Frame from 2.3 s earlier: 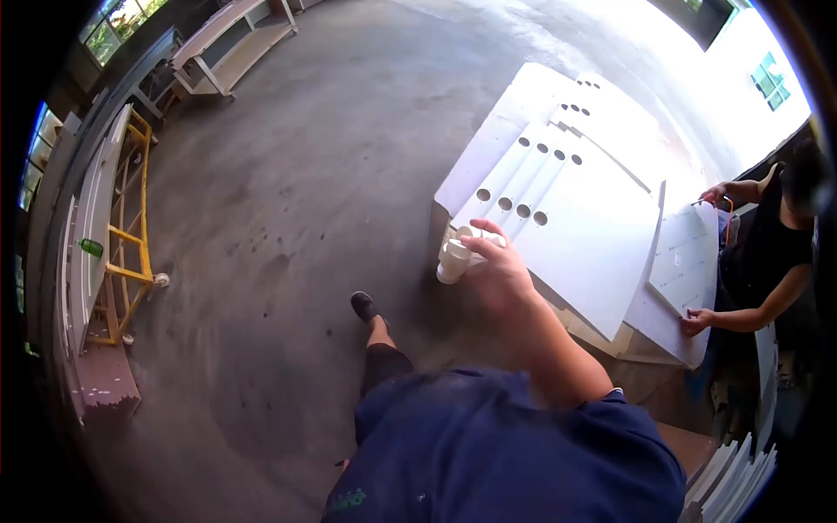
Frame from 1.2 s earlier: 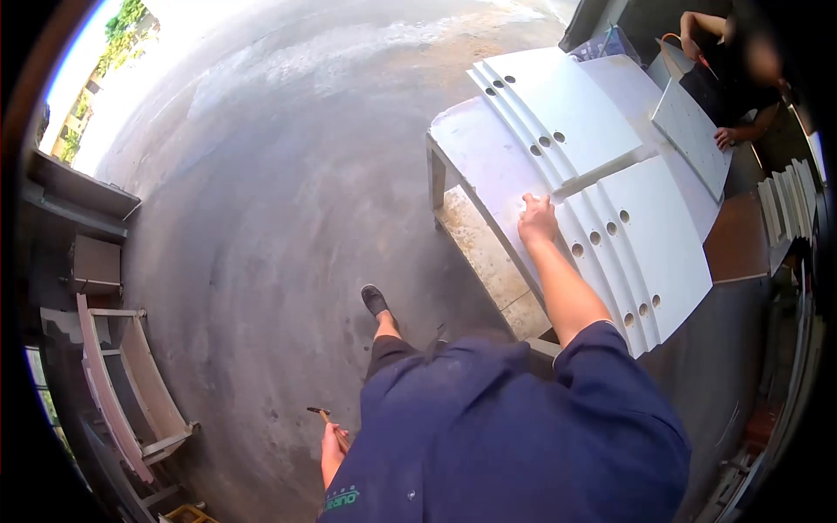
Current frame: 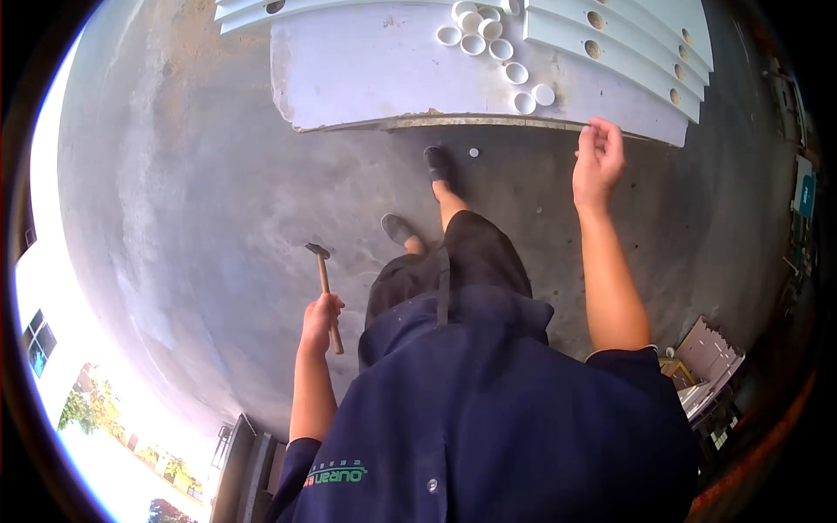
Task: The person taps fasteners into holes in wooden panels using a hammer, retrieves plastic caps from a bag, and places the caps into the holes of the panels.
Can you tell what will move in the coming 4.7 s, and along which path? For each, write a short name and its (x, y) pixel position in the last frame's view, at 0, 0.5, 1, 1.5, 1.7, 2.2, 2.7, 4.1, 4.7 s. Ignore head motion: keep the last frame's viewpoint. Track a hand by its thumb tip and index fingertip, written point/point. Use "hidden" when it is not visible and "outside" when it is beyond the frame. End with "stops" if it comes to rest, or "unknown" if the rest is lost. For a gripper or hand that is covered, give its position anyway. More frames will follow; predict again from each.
wooden-handled hammer: (326, 293) (359, 328) (428, 364) (398, 349) (391, 344) (335, 286) (267, 230) (279, 223) (282, 236)
white plastic cap: (473, 153) (473, 153) (465, 166) (554, 158) (551, 117) (511, 59) outside stops
left hand: (330, 296)/(338, 307) (363, 330)/(369, 334) (432, 367)/(437, 369) (403, 350)/(410, 354) (396, 345)/(403, 349) (341, 288)/(347, 296) (272, 232)/(282, 243) (282, 223)/(293, 234) (283, 235)/(297, 245)
right hand: (582, 129)/(588, 122) (463, 166)/(469, 156) (460, 171)/(463, 161) (540, 165)/(548, 152) (540, 127)/(548, 113) (490, 55)/(495, 51) outside outside outside

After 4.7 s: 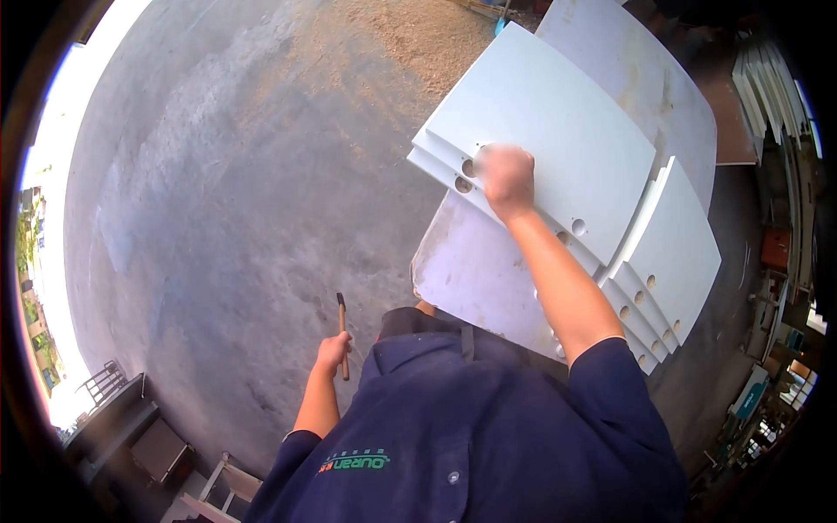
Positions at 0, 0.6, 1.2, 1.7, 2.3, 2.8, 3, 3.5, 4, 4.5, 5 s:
wooden-handled hammer: (343, 333) (345, 292) (456, 257) (502, 257) (497, 262) (535, 266) (549, 259) (554, 260) (557, 255) (564, 252) (583, 239)
left hand: (347, 336)/(350, 346) (351, 297)/(353, 309) (463, 268)/(460, 279) (505, 267)/(501, 278) (508, 272)/(511, 275) (463, 283)/(470, 262) (465, 284)/(468, 255) (459, 248)/(451, 230) (470, 201)/(468, 195) (493, 164)/(488, 158) (500, 164)/(497, 159)
right hand: (484, 164)/(483, 158) (490, 179)/(486, 159) (469, 297)/(472, 274) (493, 314)/(508, 285) (504, 311)/(515, 288) (529, 310)/(540, 289) (538, 311)/(548, 292) (541, 310)/(551, 293) (547, 302)/(559, 285) (566, 281)/(555, 267) (585, 281)/(571, 256)

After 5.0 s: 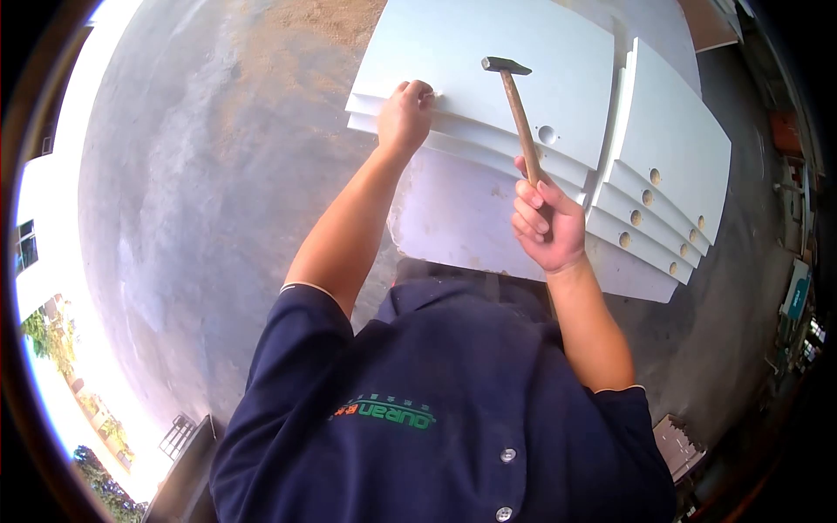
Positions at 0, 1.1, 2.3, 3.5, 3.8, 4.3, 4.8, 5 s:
wooden-handled hammer: (524, 137) (508, 121) (466, 127) (459, 127) (456, 136) (454, 125) (442, 125) (440, 113)
left hand: (431, 97)/(427, 94) (427, 96)/(426, 92) (420, 97)/(424, 95) (386, 116)/(383, 114) (375, 136)/(372, 134) (394, 93)/(390, 91) (400, 90)/(396, 91) (401, 91)/(396, 92)
right hand: (545, 183)/(519, 160) (538, 170)/(501, 152) (473, 173)/(476, 157) (461, 173)/(470, 166) (461, 179)/(469, 175) (454, 167)/(462, 165) (446, 163)/(454, 163) (443, 154)/(451, 153)

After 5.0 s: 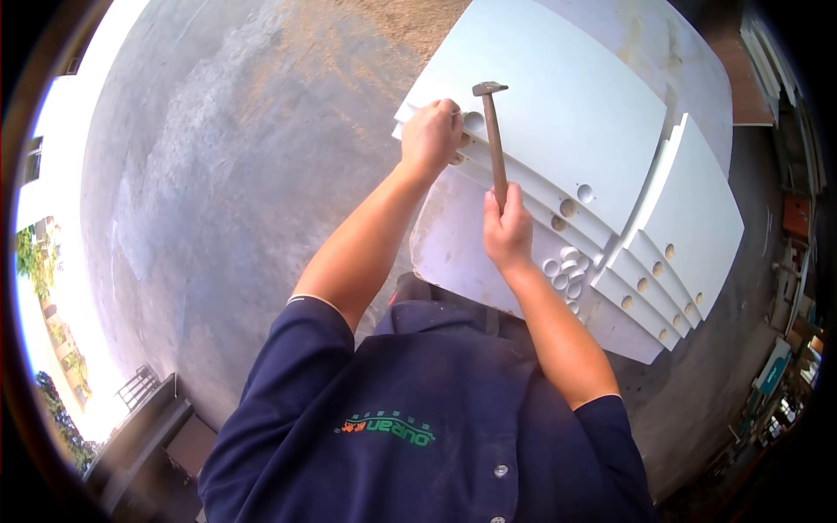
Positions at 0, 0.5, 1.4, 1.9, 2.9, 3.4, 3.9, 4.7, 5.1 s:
wooden-handled hammer: (497, 153) (484, 159) (484, 158) (515, 163) (600, 256) (600, 241) (595, 243) (605, 236) (581, 233)
left hand: (461, 116)/(454, 115) (457, 115)/(451, 117) (425, 130)/(424, 129) (458, 133)/(456, 130) (578, 184)/(576, 178) (581, 184)/(581, 179) (581, 189)/(582, 184) (578, 187)/(580, 179) (577, 187)/(578, 177)
right hand: (490, 195)/(497, 195) (487, 198)/(498, 196) (481, 202)/(491, 202) (504, 204)/(511, 208) (582, 289)/(584, 295) (585, 275)/(586, 281) (581, 276)/(588, 282) (589, 272)/(595, 269) (572, 269)/(577, 270)

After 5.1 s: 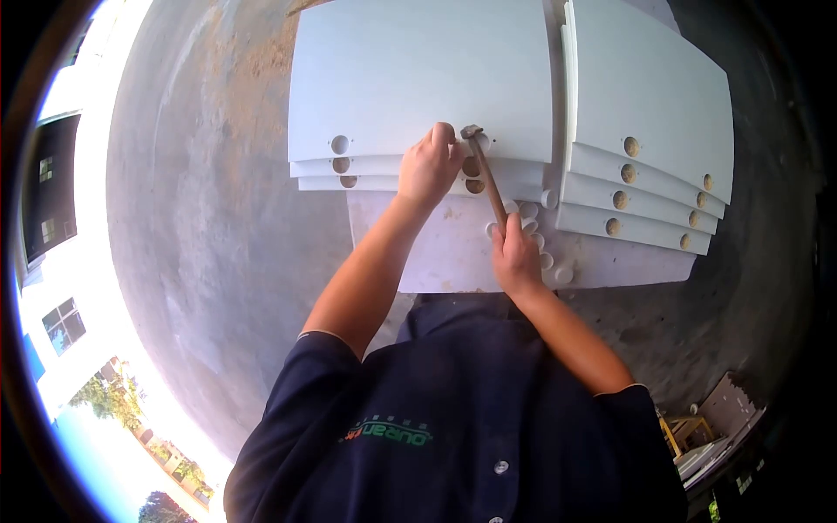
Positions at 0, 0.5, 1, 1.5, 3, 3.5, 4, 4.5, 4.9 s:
wooden-handled hammer: (490, 186) (494, 184) (484, 187) (534, 190) (523, 191) (529, 186) (515, 189) stops
left hand: (458, 144)/(447, 135) (440, 151)/(423, 143) (438, 156)/(424, 143) (486, 140)/(478, 127) (491, 145)/(492, 139) (489, 143)/(487, 138) (489, 146)/(483, 139) stops
right hand: (497, 228)/(505, 227) (494, 230)/(503, 224) (490, 228)/(499, 227) (524, 235)/(534, 239) (519, 234)/(529, 235) stops

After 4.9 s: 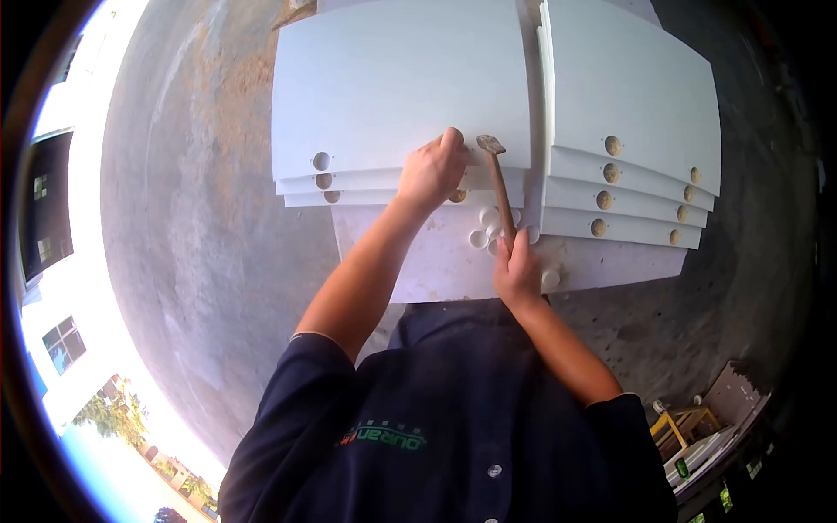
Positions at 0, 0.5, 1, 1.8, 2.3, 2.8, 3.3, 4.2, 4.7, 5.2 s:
wooden-handled hammer: (501, 195) (489, 199) (499, 197) (542, 233) (589, 283) (597, 265) (620, 266) (624, 259) (588, 278) (568, 282)
white plastic cap: hidden hidden hidden hidden (489, 217) (489, 217) (489, 217) (455, 217) (317, 183) (325, 172)
left hand: (464, 151)/(456, 145) (456, 155)/(446, 150) (421, 189)/(412, 182) (459, 203)/(457, 192) (465, 240)/(455, 238) (474, 248)/(466, 247) (478, 236)/(476, 230) (457, 220)/(450, 223) (314, 187)/(311, 194) (318, 177)/(319, 183)
right hand: (500, 242)/(511, 236) (495, 240)/(505, 236) (500, 239)/(509, 240) (529, 277)/(542, 280) (563, 319)/(567, 325) (580, 304)/(583, 309) (609, 302)/(613, 305) (609, 296)/(613, 298) (571, 315)/(576, 320) (548, 321)/(553, 325)

